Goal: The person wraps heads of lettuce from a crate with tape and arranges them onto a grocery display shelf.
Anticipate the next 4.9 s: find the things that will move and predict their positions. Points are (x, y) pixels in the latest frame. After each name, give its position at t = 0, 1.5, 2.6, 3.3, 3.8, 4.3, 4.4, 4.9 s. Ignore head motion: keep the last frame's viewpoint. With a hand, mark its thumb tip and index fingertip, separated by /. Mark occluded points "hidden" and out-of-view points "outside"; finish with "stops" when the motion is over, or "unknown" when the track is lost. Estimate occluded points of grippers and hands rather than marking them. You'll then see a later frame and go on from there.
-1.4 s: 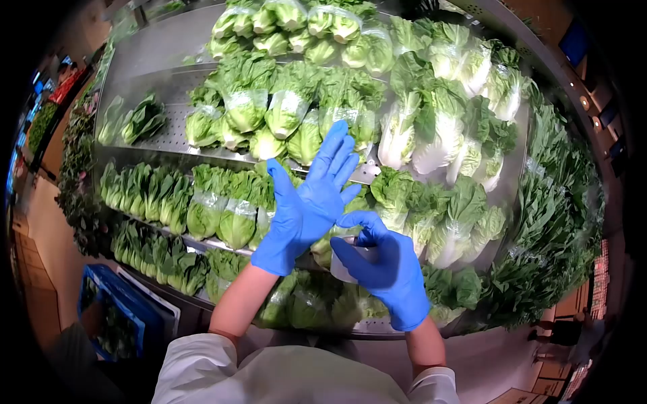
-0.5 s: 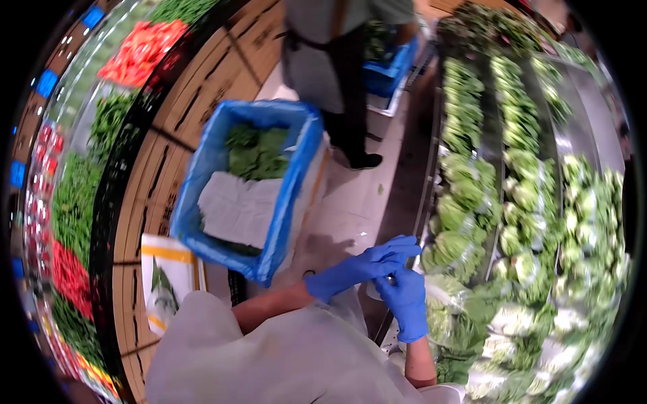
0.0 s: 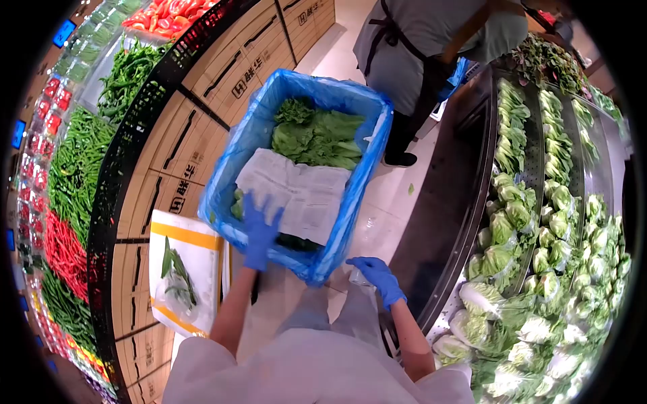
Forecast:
roll of clear tape: (359, 276) hidden hidden (381, 309) (394, 308) (396, 315) (398, 316) (383, 319)
blue plastic-lined crate: (298, 174) (322, 199) (374, 274) (370, 257) stops
white printed paper sheet: (295, 194) (295, 194) (295, 194) (357, 317) (364, 306) (367, 311) (367, 310) (348, 307)
left hand: (279, 210)/(263, 194) (240, 239)/(233, 222) (338, 296)/(332, 275) (369, 300)/(372, 294) (431, 219)/(430, 207) (426, 223)/(426, 207) (432, 223)/(432, 209) (416, 286)/(423, 270)
right hand: (354, 259)/(351, 261) (361, 275)/(374, 279) (403, 343)/(413, 348) (393, 294)/(388, 291) (407, 297)/(403, 291) (408, 306)/(402, 298) (410, 307)/(403, 300) (390, 308)/(385, 304)

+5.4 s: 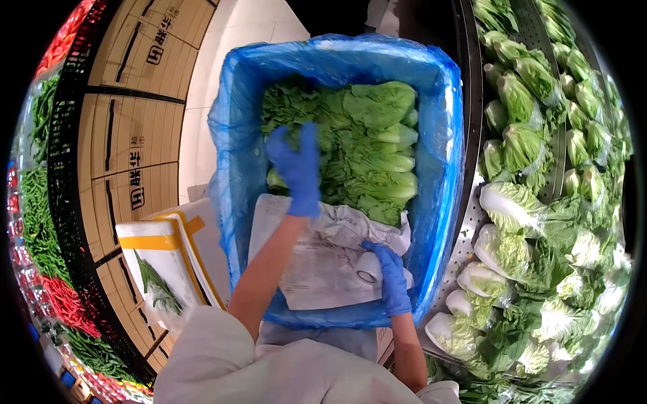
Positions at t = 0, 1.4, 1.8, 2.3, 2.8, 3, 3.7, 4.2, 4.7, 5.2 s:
roll of clear tape: (369, 268) (392, 220) hidden hidden hidden hidden hidden hidden hidden hidden
head of green lettuce: (289, 107) (342, 153) (363, 192) (373, 213) (391, 222) (395, 226) (357, 223) (341, 243) (354, 266) (350, 266)
head of green lettuce: (294, 145) (294, 145) (294, 145) (294, 145) (293, 117) (303, 122) (352, 172) (334, 202) (346, 220) hidden
left hand: (317, 128)/(282, 127) (354, 171)/(322, 154) (355, 214)/(330, 166) (284, 156)/(282, 163) (307, 120)/(274, 122) (317, 137)/(275, 110) (339, 201)/(336, 144) (319, 224)/(329, 180) (330, 292)/(337, 193) (317, 282)/(332, 210)
right hand: (379, 249)/(368, 246) (406, 191)/(392, 188) (360, 221)/(369, 174) (372, 242)/(385, 213) (397, 249)/(413, 226) (404, 255)/(419, 231) (362, 246)/(369, 210) (352, 265)/(357, 223) (369, 293)/(367, 240) (383, 296)/(371, 273)

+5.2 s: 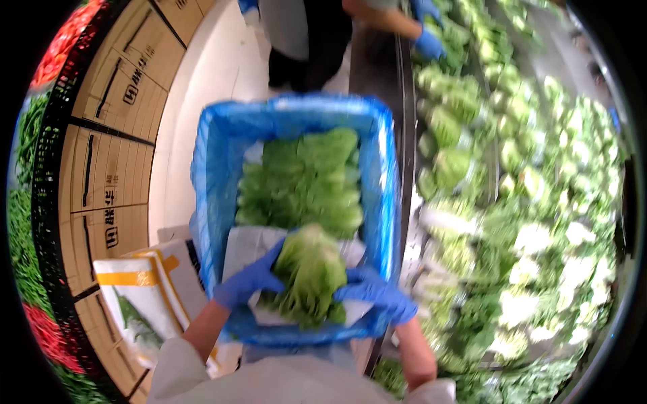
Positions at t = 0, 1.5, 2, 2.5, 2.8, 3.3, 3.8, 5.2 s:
roll of clear tape: hidden (405, 283) (363, 251) (355, 284) (365, 293) (358, 290) (351, 283) (347, 281)
head of green lettuce: (309, 278) (277, 252) (324, 370) (331, 388) (338, 386) (333, 377) (336, 366) (330, 362)
head of green lettuce: hidden (217, 244) (360, 318) (361, 345) (363, 348) (354, 337) (353, 326) (347, 327)
left hand: (285, 293)/(291, 238) (281, 280)/(293, 239) (312, 346)/(342, 274) (317, 378)/(360, 310) (312, 388)/(370, 311) (309, 382)/(361, 305) (316, 370)/(359, 294) (312, 366)/(356, 301)
right hand: (336, 295)/(326, 281) (421, 263)/(400, 240) (374, 275)/(386, 231) (411, 262)/(403, 241) (364, 299)/(350, 278) (348, 263)/(340, 252) (343, 268)/(339, 257) (344, 227)/(334, 224)

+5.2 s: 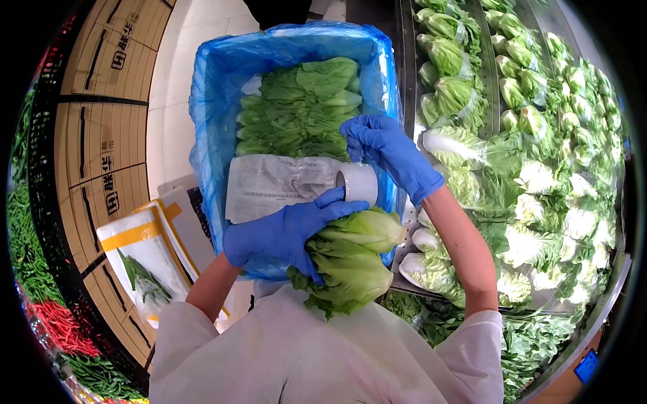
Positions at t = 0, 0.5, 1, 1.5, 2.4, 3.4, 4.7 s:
roll of clear tape: (357, 184) (352, 179) (356, 183) (358, 153) (362, 199) (360, 186) (375, 162)
head of green lettuce: (344, 276) (343, 266) (347, 268) (367, 252) (358, 165) (358, 147) (304, 302)
head of green lettuce: (360, 231) (357, 222) (358, 225) (369, 203) (326, 143) (322, 125) (352, 233)
left hand: (324, 283)/(367, 205) (326, 276)/(362, 198) (328, 275)/(365, 202) (349, 260)/(359, 176) (345, 192)/(313, 134) (358, 178)/(298, 120) (269, 303)/(345, 187)
right hand: (351, 130)/(340, 131) (365, 162)/(360, 155) (344, 144)/(340, 145) (380, 153)/(369, 148) (354, 202)/(375, 195) (358, 154)/(387, 179) (381, 193)/(391, 168)

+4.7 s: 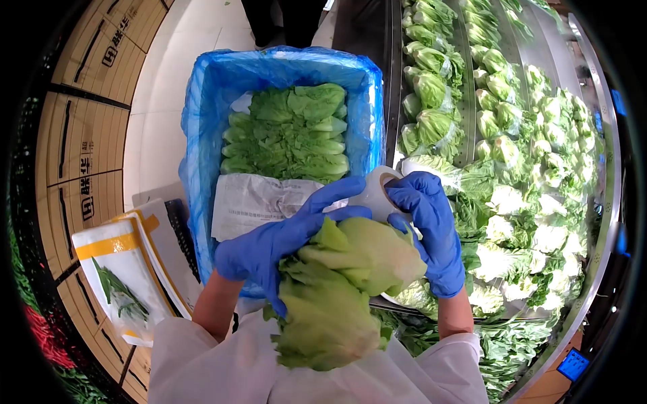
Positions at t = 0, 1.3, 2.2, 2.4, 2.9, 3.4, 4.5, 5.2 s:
roll of clear tape: (380, 194) (399, 189) (407, 262) (415, 237) (389, 251) (380, 265) (406, 257) (428, 295)
head of green lettuce: (326, 315) (356, 322) (265, 293) (312, 255) (348, 186) (351, 196) (347, 162) (326, 210)
head of green lettuce: (366, 255) (383, 259) (349, 265) (340, 226) (325, 158) (326, 165) (307, 124) hidden
left hand: (292, 319)/(357, 215) (325, 322)/(377, 216) (297, 291)/(334, 229) (290, 224)/(316, 208) (328, 209)/(298, 162) (322, 218)/(311, 174) (323, 172)/(294, 135) (284, 185)/(311, 181)
right hand: (384, 221)/(394, 200) (404, 223)/(408, 197) (398, 270)/(377, 255) (413, 229)/(391, 215) (363, 243)/(352, 230) (348, 247)/(347, 234) (412, 306)/(435, 269) (418, 327)/(420, 292)

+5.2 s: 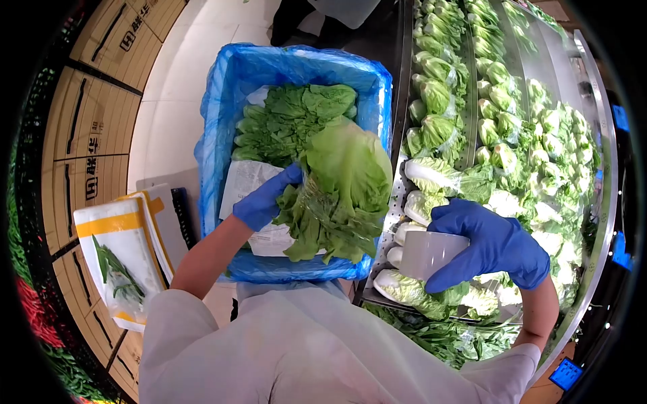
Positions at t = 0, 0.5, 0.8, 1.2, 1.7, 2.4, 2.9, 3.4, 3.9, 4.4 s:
roll of clear tape: (434, 257) (454, 271) (433, 250) (413, 231) (390, 210) (408, 206) (360, 260) (383, 275) (385, 273) (377, 208)
head of green lettuce: (339, 190) (365, 219) (377, 248) (372, 279) (374, 296) (353, 297) (303, 258) (331, 215) (296, 230) (361, 305)
head of green lettuce: hidden hidden hidden hidden (381, 262) (360, 259) (364, 217) (355, 222) (347, 227) (375, 267)
left hand: (303, 162)/(326, 164) (341, 195)/(359, 190) (357, 225)/(372, 205) (375, 275)/(378, 237) (373, 302)/(386, 256) (350, 301)/(336, 243) (341, 230)/(348, 211) (315, 202)/(325, 201) (306, 207)/(317, 200) (351, 301)/(356, 246)
right hand: (426, 284)/(425, 258) (446, 298)/(456, 267) (416, 275)/(411, 257) (375, 263)/(359, 254) (399, 216)/(371, 206) (415, 217)/(393, 189) (363, 297)/(366, 274) (390, 302)/(398, 281) (391, 300)/(382, 267) (381, 237)/(364, 210)

